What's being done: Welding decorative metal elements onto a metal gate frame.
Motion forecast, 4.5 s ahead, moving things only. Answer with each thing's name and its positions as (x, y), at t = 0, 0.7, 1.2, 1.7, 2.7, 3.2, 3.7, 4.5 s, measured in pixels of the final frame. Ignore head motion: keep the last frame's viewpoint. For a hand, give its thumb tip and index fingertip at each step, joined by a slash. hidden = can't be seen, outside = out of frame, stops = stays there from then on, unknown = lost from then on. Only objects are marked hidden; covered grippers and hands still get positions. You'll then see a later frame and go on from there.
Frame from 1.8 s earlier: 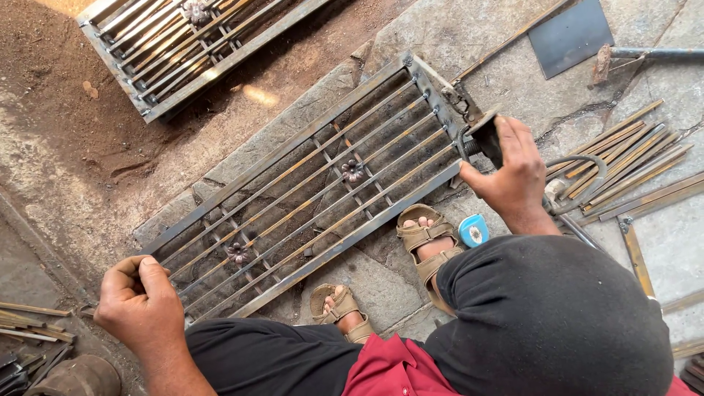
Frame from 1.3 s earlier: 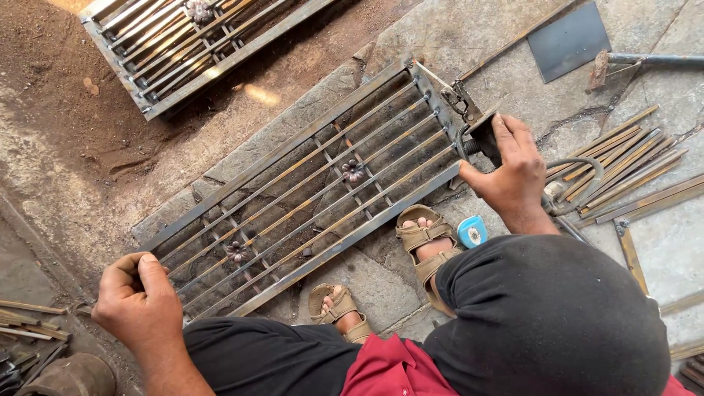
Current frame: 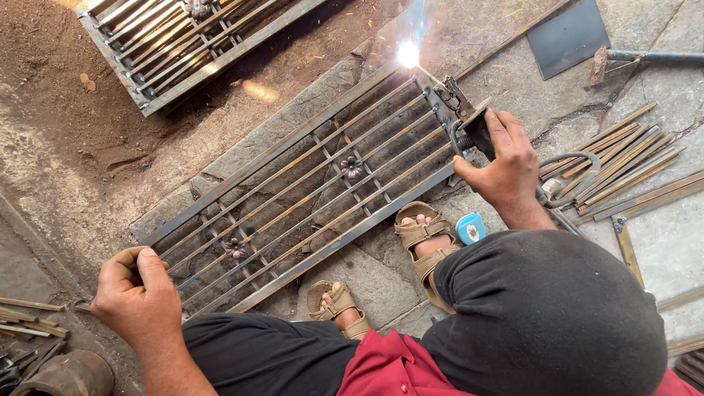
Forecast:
welding electrode holder with rod: (473, 122) (473, 122) (482, 137) (482, 134) (491, 153) (490, 152) (494, 150) (496, 168)
left hand: (143, 253)/(149, 256) (139, 250)/(147, 254) (135, 248)/(144, 252) (135, 249)/(144, 252) (136, 250)/(131, 252) (137, 250)/(128, 251) stops
right hand: (462, 155)/(490, 111) (463, 155)/(494, 113) (471, 169)/(500, 126) (470, 169)/(500, 126) (477, 184)/(510, 141) (476, 184)/(510, 141) (479, 185)/(514, 142) (480, 205)/(516, 161)

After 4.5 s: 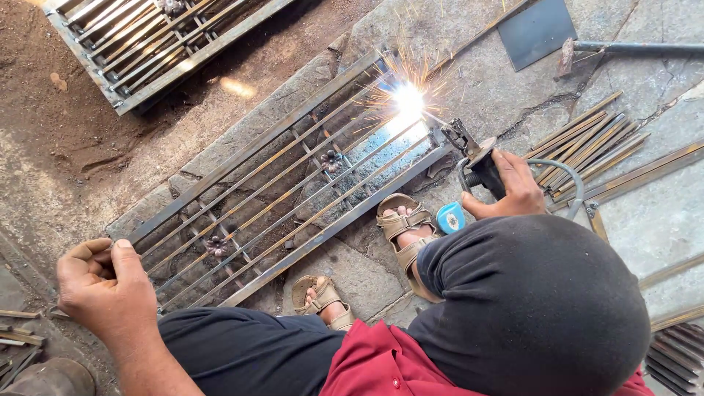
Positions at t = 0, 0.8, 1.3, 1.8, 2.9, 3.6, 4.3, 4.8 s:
welding electrode holder with rod: (479, 160) (484, 157) (487, 171) (487, 170) (487, 172) (496, 179) stops
left hand: (119, 249)/(110, 251) (120, 245)/(110, 247) (119, 246)/(108, 242) (119, 244)/(109, 242) (121, 243)/(110, 240) (117, 244)/(107, 239) (116, 235)/(106, 235) (118, 235)/(107, 234)
right hand: (465, 196)/(497, 152) (472, 193)/(503, 152) (474, 208)/(506, 161) (475, 210)/(505, 162) (474, 206)/(506, 162) (481, 216)/(511, 172) (481, 212)/(508, 171) (491, 204)/(509, 168)

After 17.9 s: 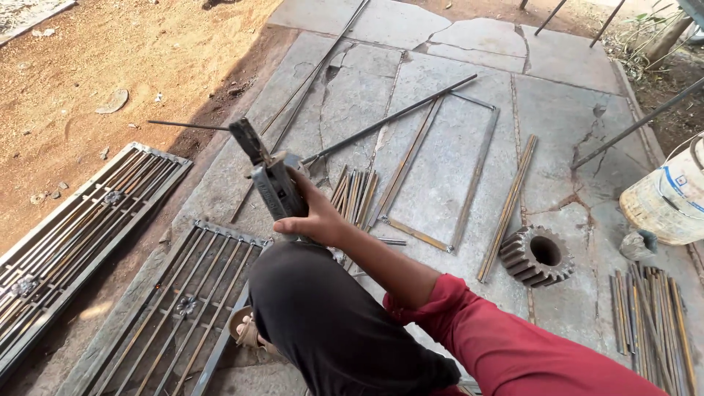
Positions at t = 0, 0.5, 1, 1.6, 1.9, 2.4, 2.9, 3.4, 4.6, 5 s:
welding electrode holder with rod: (273, 179) (119, 297) outside outside outside outside outside outside outside outside
right hand: (277, 227)/(282, 170) (194, 322)/(135, 263) outside outside outside outside outside outside outside outside

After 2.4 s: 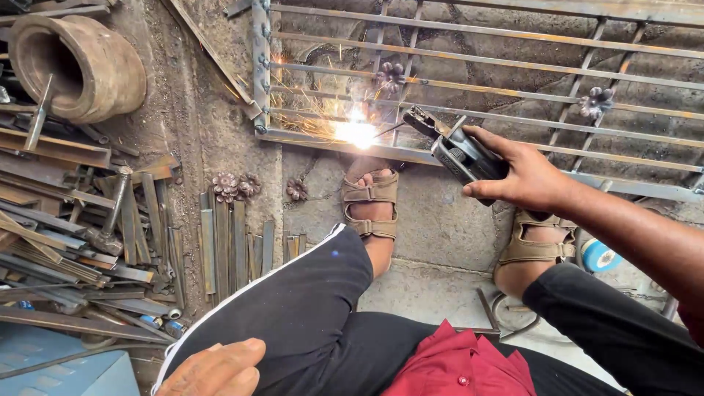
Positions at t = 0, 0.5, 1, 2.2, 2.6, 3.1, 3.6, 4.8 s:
welding electrode holder with rod: (462, 152) (464, 153) (470, 151) (483, 156) (483, 155) (481, 147) (435, 94) (425, 76)
left hand: outside/(247, 361) outside/(241, 368) outside/(237, 365) (238, 387)/(242, 366) (241, 390)/(246, 363) (249, 388)/(250, 363) (258, 384)/(258, 363) (258, 391)/(261, 364)
right hand: (467, 194)/(468, 127) (469, 186)/(466, 133) (479, 187)/(472, 132) (487, 200)/(488, 132) (492, 190)/(489, 136) (493, 191)/(489, 127) (459, 140)/(444, 86) (446, 123)/(432, 68)

